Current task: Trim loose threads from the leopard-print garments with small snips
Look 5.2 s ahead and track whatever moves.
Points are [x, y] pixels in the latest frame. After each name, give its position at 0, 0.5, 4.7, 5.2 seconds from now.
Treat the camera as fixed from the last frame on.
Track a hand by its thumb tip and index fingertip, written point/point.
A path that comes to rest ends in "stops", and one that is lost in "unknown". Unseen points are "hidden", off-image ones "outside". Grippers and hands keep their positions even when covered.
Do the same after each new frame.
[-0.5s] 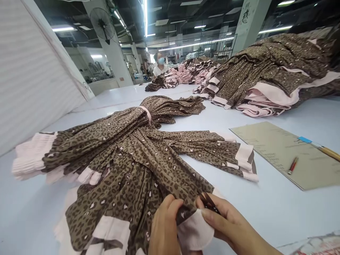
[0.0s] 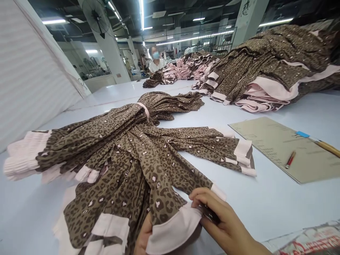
small black thread snips: [207, 212] [213, 220] [246, 154] [240, 201]
tied bundle of leopard-print garments: [130, 154] [130, 156] [138, 133] [140, 141]
right hand: [202, 211]/[194, 210] [196, 213]/[197, 220] [244, 156]/[242, 154] [233, 203]/[224, 195]

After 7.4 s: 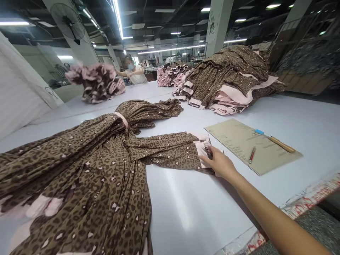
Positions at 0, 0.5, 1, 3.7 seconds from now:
small black thread snips: [208, 152] [199, 235] [193, 208] [206, 198]
tied bundle of leopard-print garments: [109, 157] [108, 162] stops
right hand: [201, 153]/[205, 148] [201, 242]/[184, 243] [186, 211]/[183, 216] [199, 203]/[192, 201]

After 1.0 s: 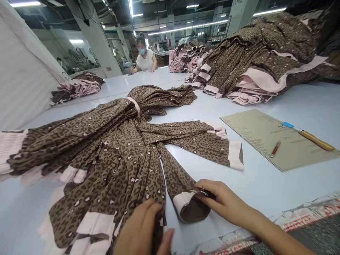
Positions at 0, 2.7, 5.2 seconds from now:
small black thread snips: [205, 193] [225, 184] [200, 202]
left hand: [168, 229]/[162, 208] [198, 199]/[195, 187] unknown
right hand: [198, 194]/[195, 198] [219, 187]/[208, 185] [193, 208]/[191, 209]

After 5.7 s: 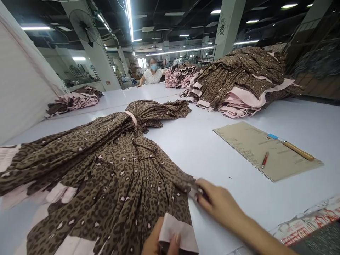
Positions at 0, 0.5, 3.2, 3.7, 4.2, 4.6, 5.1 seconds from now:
small black thread snips: [200, 191] [205, 228] [222, 214] [212, 216] [216, 225] [210, 234] [214, 223]
right hand: [200, 191]/[196, 189] [200, 244]/[191, 224] [214, 215]/[208, 216] [209, 220]/[202, 219] [202, 233]/[200, 224] [196, 234]/[198, 229] [198, 220]/[201, 224]

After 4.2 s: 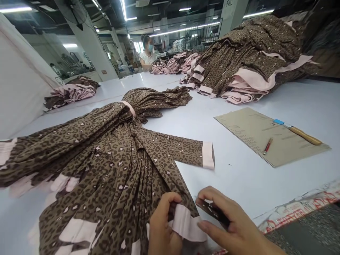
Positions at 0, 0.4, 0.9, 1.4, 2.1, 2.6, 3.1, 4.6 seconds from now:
small black thread snips: [212, 211] [206, 219] [211, 209] [197, 210] [206, 215] [213, 205] [210, 206] [206, 183]
left hand: [180, 219]/[182, 203] [178, 216]/[178, 204] [182, 202]/[182, 207] [180, 205]/[186, 207] [182, 209]/[189, 212] [183, 210]/[190, 221] [185, 214]/[193, 221] [188, 206]/[179, 183]
right hand: [199, 218]/[197, 210] [193, 219]/[195, 214] [195, 207]/[197, 210] [189, 213]/[192, 216] [192, 215]/[196, 218] [196, 205]/[202, 215] [195, 203]/[203, 218] [191, 181]/[197, 190]

